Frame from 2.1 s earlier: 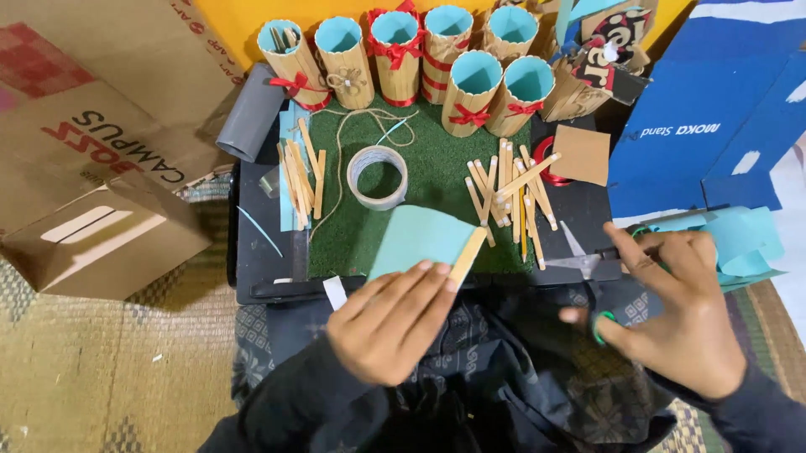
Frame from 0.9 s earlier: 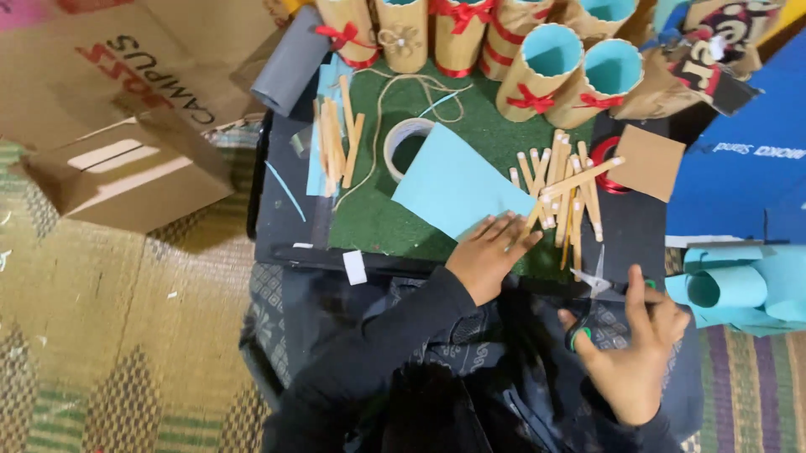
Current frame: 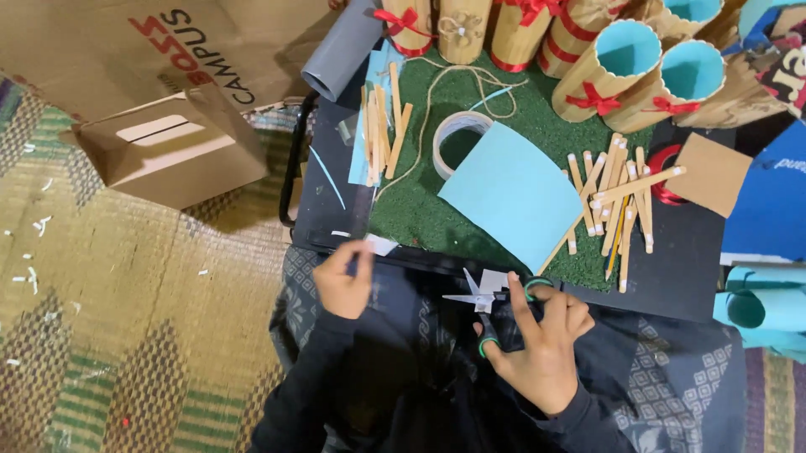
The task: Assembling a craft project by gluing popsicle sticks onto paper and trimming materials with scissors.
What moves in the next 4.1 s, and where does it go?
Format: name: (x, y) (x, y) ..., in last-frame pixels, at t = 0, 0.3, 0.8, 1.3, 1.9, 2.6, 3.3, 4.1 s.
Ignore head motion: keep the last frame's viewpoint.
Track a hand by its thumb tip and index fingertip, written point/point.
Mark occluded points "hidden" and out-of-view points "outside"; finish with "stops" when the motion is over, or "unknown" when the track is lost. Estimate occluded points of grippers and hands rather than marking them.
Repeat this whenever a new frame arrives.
scissors with green and black handles: (489, 302) (488, 295) (499, 296) (496, 285) (503, 288) (495, 300) (484, 304) (491, 311)
short white strip of tape: (379, 245) (436, 270) (463, 268) (463, 263) (434, 261) (474, 278) (442, 271) (467, 287)
left hand: (367, 254)/(367, 244) (428, 276)/(425, 259) (467, 275)/(472, 263) (469, 271)/(474, 272) (418, 261)/(427, 254) (474, 295)/(483, 279) (431, 270)/(435, 262) (459, 292)/(470, 285)
right hand: (487, 338)/(508, 278) (496, 335)/(513, 273) (517, 313)/(516, 265) (502, 315)/(505, 265) (509, 331)/(519, 271) (494, 325)/(503, 286) (491, 346)/(489, 285) (492, 352)/(493, 292)

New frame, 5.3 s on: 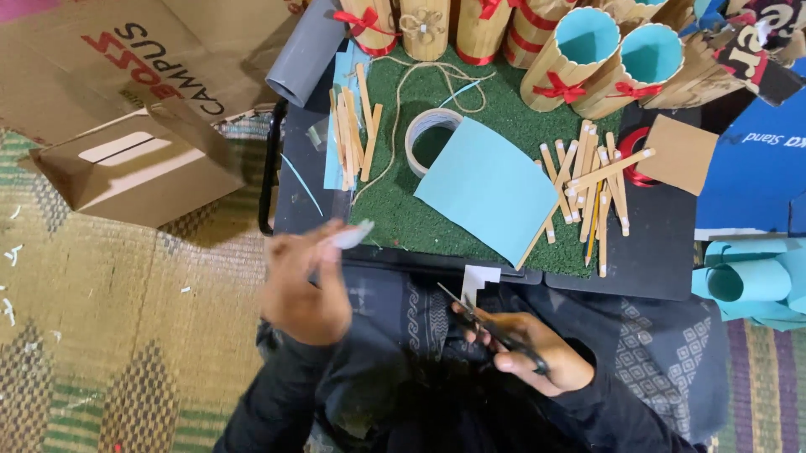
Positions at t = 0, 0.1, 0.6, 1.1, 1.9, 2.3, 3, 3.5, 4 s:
scissors with green and black handles: (494, 330) (496, 328) (496, 326) (499, 328) (511, 335) (519, 341) (525, 361) (529, 372) (517, 374)
short white strip of tape: (351, 235) (395, 253) (471, 291) (476, 294) (486, 293) (471, 267) (511, 317) (511, 334) (421, 274)
left hand: (333, 246)/(341, 243) (377, 264)/(391, 257) (466, 306)/(474, 293) (460, 303)/(474, 292) (463, 310)/(483, 297) (463, 294)/(451, 271) (489, 315)/(502, 306) (505, 340)/(512, 336) (412, 286)/(422, 269)
right hand: (496, 361)/(457, 322) (518, 350)/(476, 341) (525, 337)/(484, 333) (533, 348)/(480, 340) (542, 370)/(474, 320) (565, 379)/(484, 328) (595, 381)/(496, 353) (609, 374)/(492, 384) (588, 410)/(467, 369)

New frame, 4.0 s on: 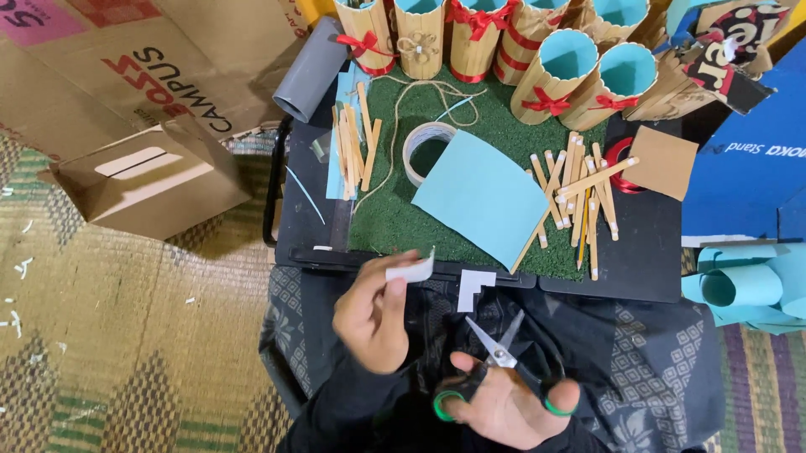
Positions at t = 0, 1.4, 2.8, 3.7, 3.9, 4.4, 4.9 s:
scissors with green and black handles: (502, 361) (493, 339) (491, 348) (517, 316) (507, 315) (505, 317) (523, 332)
short white strip of tape: (412, 269) (479, 297) (475, 311) (358, 266) (348, 268) (352, 268) (354, 270)
left hand: (404, 280)/(413, 265) (461, 297)/(464, 287) (477, 315)/(480, 303) (353, 269)/(361, 264) (342, 272)/(349, 266) (343, 280)/(346, 269) (442, 289)/(434, 260)
right hand: (568, 390)/(457, 360) (515, 370)/(459, 338) (489, 367)/(472, 370) (569, 342)/(484, 301) (558, 344)/(500, 295) (548, 342)/(495, 299) (549, 356)/(492, 329)

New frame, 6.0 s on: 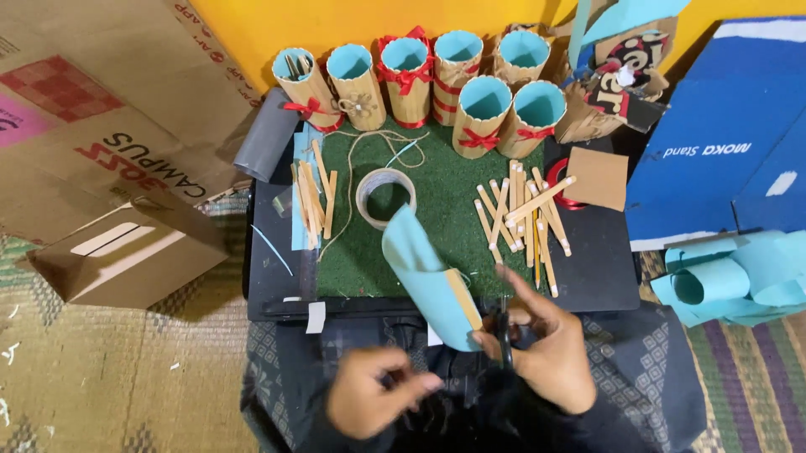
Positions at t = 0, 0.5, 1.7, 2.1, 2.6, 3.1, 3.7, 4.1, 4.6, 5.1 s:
light blue paper sheet with a popsicle stick on its edge: (432, 283) (416, 345) (358, 344) (354, 345) (359, 341) (364, 347) (356, 349) (357, 346) (362, 348) (367, 349)
scissors with green and black handles: (505, 337) (493, 331) (505, 422) (504, 427) (506, 431) (492, 445) (505, 439) (502, 447) stops
left hand: (435, 387)/(411, 398) (412, 354)/(417, 342) (363, 426)/(396, 425) (342, 434)/(391, 427) (367, 428)/(397, 430) (383, 427)/(420, 418) (380, 426)/(408, 425) (388, 427)/(411, 432) (387, 432)/(419, 429) (393, 430)/(429, 421)
right hand: (477, 346)/(500, 268) (485, 378)/(463, 294) (540, 427)/(501, 396) (540, 424)/(509, 397) (544, 422)/(506, 400) (526, 430)/(491, 412) (550, 428)/(508, 406) (545, 429)/(504, 411) (537, 430)/(497, 413) (534, 430)/(495, 411)

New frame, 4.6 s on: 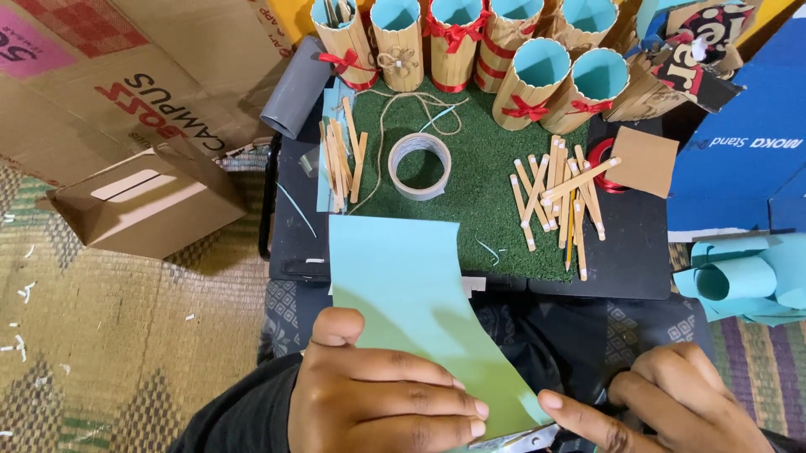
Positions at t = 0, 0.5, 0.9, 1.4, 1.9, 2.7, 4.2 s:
light blue paper sheet with a popsicle stick on its edge: (413, 330) (417, 330) (419, 330) (422, 331) (426, 329) (434, 322) (459, 309)
scissors with green and black handles: (542, 438) (540, 437) (533, 439) (532, 436) (530, 436) (523, 434) (605, 252)
left hand: (447, 421)/(476, 420) (451, 420)/(485, 411) (441, 412)/(482, 401) (470, 414)/(492, 413) (475, 413)/(491, 414) (484, 416)/(502, 409) (449, 295)/(449, 287)
right hand: (583, 423)/(542, 403) (580, 423)/(541, 401) (578, 429)/(537, 395) (572, 432)/(536, 393) (573, 433)/(535, 388) (569, 428)/(531, 387) (595, 285)/(610, 237)

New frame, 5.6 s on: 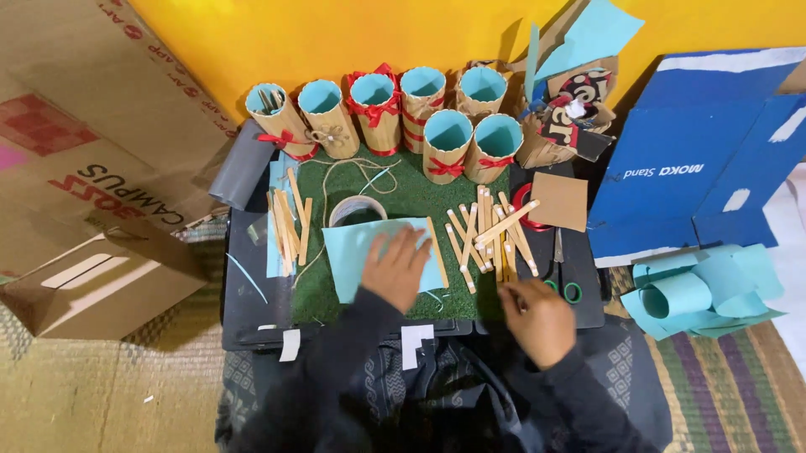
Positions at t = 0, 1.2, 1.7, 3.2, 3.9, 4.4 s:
roll of tape: (358, 218) (356, 198) (356, 220) stops
popsicle stick with white taped ends: (506, 224) (506, 224) (506, 224) (518, 193) (500, 194) (479, 207)
left hand: (432, 253)/(432, 240) (431, 284)/(421, 262) (413, 284)/(412, 261) (395, 308)/(397, 289) (388, 315)/(392, 293) (381, 317)/(380, 297)
right hand: (501, 292)/(505, 289) (387, 183)/(377, 192) (436, 196)/(420, 177) (503, 224)/(490, 225) (497, 234)/(502, 209) (514, 243)/(517, 227)

